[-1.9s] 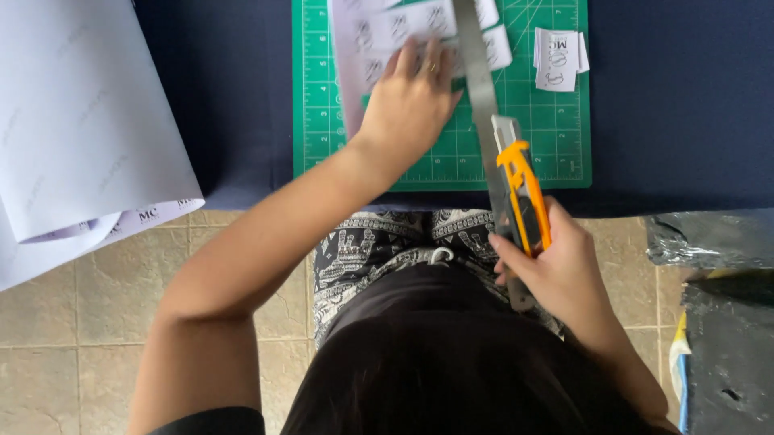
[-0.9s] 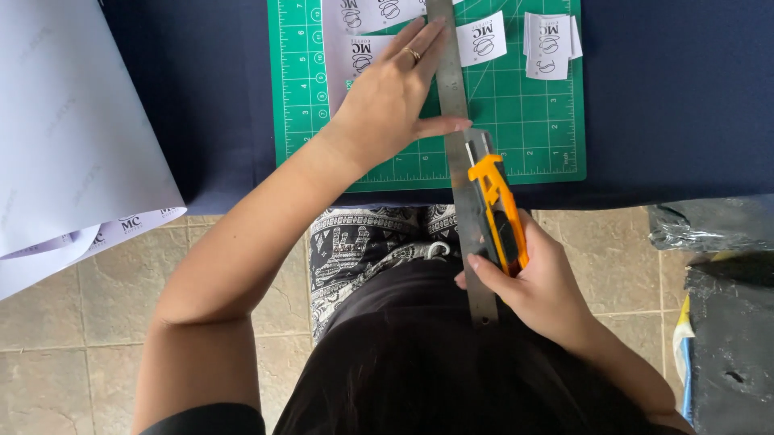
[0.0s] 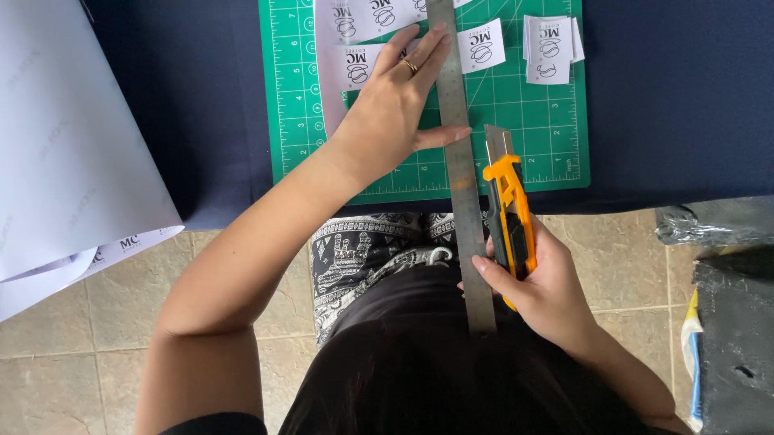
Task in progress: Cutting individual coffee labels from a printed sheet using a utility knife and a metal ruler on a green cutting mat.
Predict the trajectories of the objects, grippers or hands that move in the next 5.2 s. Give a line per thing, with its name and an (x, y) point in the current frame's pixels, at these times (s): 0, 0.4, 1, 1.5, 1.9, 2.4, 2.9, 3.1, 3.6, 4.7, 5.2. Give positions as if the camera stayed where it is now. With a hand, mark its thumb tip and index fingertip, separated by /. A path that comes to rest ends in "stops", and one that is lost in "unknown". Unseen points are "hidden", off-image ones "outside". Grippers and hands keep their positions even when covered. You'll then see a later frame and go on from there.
orange utility knife: (510, 215) (512, 215) (542, 159) (488, 82) (488, 89) (519, 139) (502, 191) (477, 207) (472, 204) (452, 87) (447, 103)
metal ruler: (460, 161) (460, 160) (459, 158) (461, 158) (465, 163) (464, 162) (460, 160) (439, 173) (429, 175) stops
printed label sheet cut into strips: (357, 42) (355, 40) (354, 41) (362, 35) (364, 45) (363, 41) (347, 41) (343, 47) (339, 45) (342, 44) (341, 52)
square white MC label: (481, 46) (481, 46) (481, 46) (481, 46) (481, 46) (497, 65) stops
square white MC label: hidden hidden hidden hidden hidden hidden (411, 59) (442, 56) (430, 55) stops
left hand: (466, 133)/(448, 39) (468, 134)/(447, 39) (467, 139)/(445, 39) (469, 136)/(451, 33) (474, 140)/(451, 29) (469, 134)/(448, 24) (400, 105)/(398, 55) (408, 88)/(397, 34) (431, 153)/(395, 51) (427, 155)/(401, 49) (431, 150)/(403, 42)
right hand: (478, 260)/(490, 241) (480, 261)/(491, 239) (512, 213)/(540, 207) (488, 119)/(490, 48) (490, 125)/(488, 49) (497, 179)/(549, 87) (465, 252)/(490, 216) (448, 270)/(459, 214) (445, 268)/(457, 223) (451, 118)/(451, 45) (450, 144)/(450, 65)

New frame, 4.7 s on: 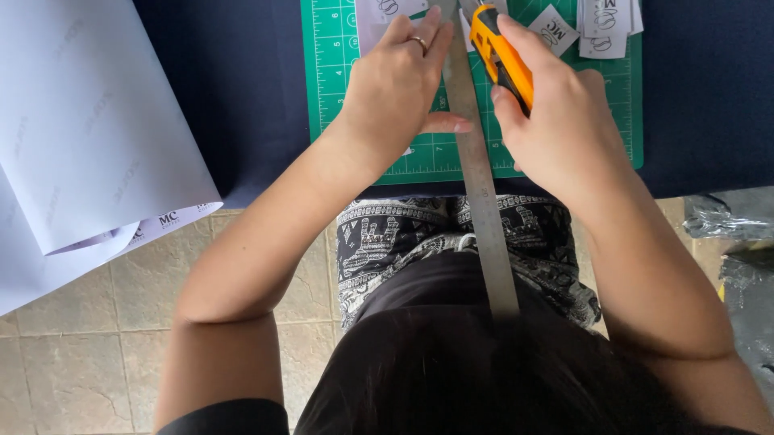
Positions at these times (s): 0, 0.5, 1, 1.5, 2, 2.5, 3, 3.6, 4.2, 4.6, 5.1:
orange utility knife: (504, 58) (497, 76) (576, 88) (623, 102) (514, 202) (577, 188) (595, 186) (596, 194) (557, 194) stops
metal ruler: (472, 147) (474, 149) (471, 147) (470, 139) (477, 146) (508, 150) (522, 147) (522, 153) (491, 146) (492, 140) (493, 140)
printed label sheet cut into strips: (381, 17) (379, 26) (381, 12) (380, 11) (419, 12) (430, 13) outside outside outside outside outside
square white MC label: (481, 19) (481, 19) (514, 22) hidden hidden hidden hidden hidden hidden hidden hidden
left hand: (464, 136)/(444, 22) (467, 130)/(444, 15) (467, 133)/(440, 15) (414, 91)/(405, 37) (452, 90)/(446, 49) (454, 77)/(447, 18) (439, 82)/(455, 20) (447, 79)/(450, 39) (482, 103)/(465, 1) stops
right hand: (502, 91)/(505, 13) (500, 119)/(502, 35) (535, 150)/(572, 135) (590, 124)/(589, 118) (483, 264)/(497, 231) (530, 257)/(552, 228) (545, 249)/(562, 220) (550, 250)/(563, 223) (521, 243)/(530, 218) stops

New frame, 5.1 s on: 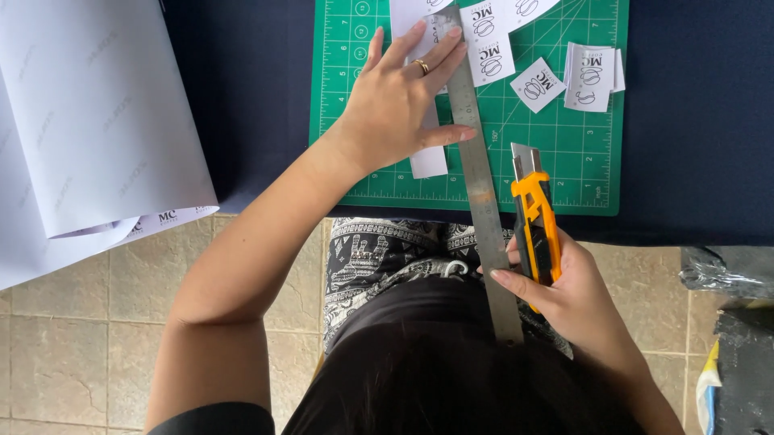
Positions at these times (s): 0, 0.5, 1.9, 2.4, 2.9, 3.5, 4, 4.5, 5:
orange utility knife: (536, 226) (539, 128) (518, 158) (498, 239) (513, 241) (505, 248) (496, 240) (507, 239) (507, 239)
metal ruler: (478, 174) (478, 172) (480, 168) (475, 172) (470, 191) (464, 184) (453, 179) stops
printed label sheet cut into strips: (426, 34) (427, 31) (421, 31) (418, 24) (420, 48) outside (416, 4) stops
square white MC label: hidden hidden hidden hidden (463, 60) (457, 44) (459, 52) stops
left hand: (472, 139)/(464, 44) (474, 138)/(463, 43) (477, 137)/(462, 32) (444, 135)/(426, 46) (441, 145)/(416, 18) (429, 116)/outside (450, 132)/(417, 36) (451, 129)/(418, 28) (451, 128)/(418, 28)
right hand: (499, 274)/(510, 246) (535, 155)/(555, 91) (518, 187)/(513, 125) (469, 300)/(487, 252) (472, 318)/(486, 268) (473, 314)/(483, 242) (466, 304)/(474, 254) (474, 304)/(482, 252) (474, 300)/(480, 248)

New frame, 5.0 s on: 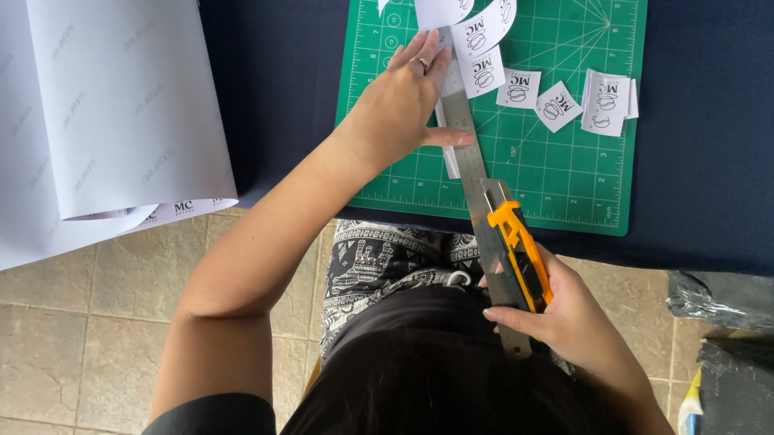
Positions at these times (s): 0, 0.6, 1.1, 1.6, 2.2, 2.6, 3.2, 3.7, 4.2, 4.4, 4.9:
orange utility knife: (520, 254) (568, 172) (499, 118) (484, 110) (508, 161) (576, 48) (700, 70) (529, 230) (657, 267) (705, 264) (678, 274)
metal ruler: (476, 188) (475, 187) (473, 187) (474, 186) (479, 185) (475, 188) (472, 191) (473, 182) (577, 193) (636, 183) (610, 177)
printed label sheet cut into strips: (447, 27) (447, 26) (446, 25) (450, 41) (451, 39) (442, 23) (430, 25) (418, 24) (399, 50) (379, 53) (445, 46)
left hand: (469, 143)/(446, 46) (468, 146)/(446, 46) (466, 146)/(448, 47) (467, 146)/(447, 49) (470, 144)/(447, 43) (466, 142)/(446, 48) (463, 141)/(436, 51) (438, 94)/(410, 27) (403, 123)/(403, 59) (378, 143)/(387, 83) (474, 110)/(493, 57)
right hand: (486, 312)/(492, 261) (548, 214)/(556, 185) (496, 146)/(494, 83) (489, 143)/(484, 79) (512, 195)/(503, 126) (506, 80)/(544, 58) (606, 88)/(671, 79) (496, 280)/(511, 250) (612, 310)/(640, 286) (648, 296)/(692, 308) (611, 312)/(632, 290)

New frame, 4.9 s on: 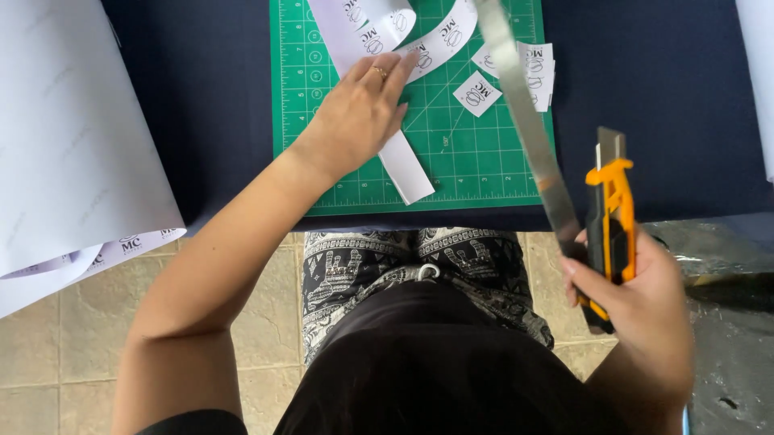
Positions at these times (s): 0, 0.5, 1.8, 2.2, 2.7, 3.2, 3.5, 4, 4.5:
orange utility knife: (611, 225) (543, 237) (473, 229) (478, 225) (494, 186) (447, 127) (439, 125) (448, 162) (494, 179)
metal ruler: (538, 147) (457, 181) (422, 188) (425, 189) (422, 186) (423, 185) (423, 185) (430, 189) (424, 180)
printed label sheet cut into strips: (369, 51) (309, 96) (319, 104) (318, 106) (317, 104) (318, 101) (318, 102) (330, 99) (327, 96)
square white MC label: hidden hidden (433, 100) (433, 100) (433, 100) (433, 100) (433, 100) (433, 100) (443, 113)
left hand: (408, 106)/(414, 54) (333, 163)/(354, 122) (422, 181)/(405, 101) (425, 181)/(404, 98) (423, 181)/(405, 100) (423, 181)/(407, 98) (426, 179)/(407, 94) (429, 182)/(404, 107) (403, 159)/(375, 108)
right hand: (562, 271)/(576, 247) (514, 279)/(524, 257) (435, 272)/(455, 241) (440, 272)/(458, 239) (482, 214)/(487, 199) (447, 151)/(444, 102) (442, 154)/(436, 103) (454, 194)/(441, 142) (466, 227)/(511, 226)

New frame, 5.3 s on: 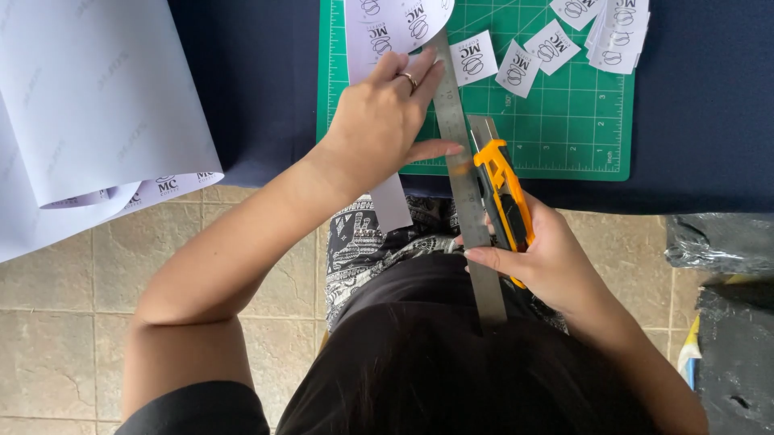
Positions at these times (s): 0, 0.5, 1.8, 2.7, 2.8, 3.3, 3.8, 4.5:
orange utility knife: (505, 198) (508, 198) (478, 97) (487, 201) (479, 203) (491, 202) (491, 205) (455, 92)
metal ruler: (462, 172) (464, 173) (466, 178) (449, 164) (444, 159) (450, 174) (447, 176) (453, 179)
square white MC label: (473, 58) (485, 72) stops
left hand: (460, 155)/(434, 63) (459, 155)/(434, 65) (458, 158)/(436, 63) (395, 102)/(396, 68) (405, 106)/(404, 60) (437, 132)/(413, 60) stops
right hand: (467, 253)/(483, 218) (472, 253)/(485, 218) (485, 131)/(479, 64) (466, 253)/(489, 223) (459, 257)/(475, 218) (469, 250)/(486, 218) (471, 247)/(493, 228) (458, 120)/(454, 58)

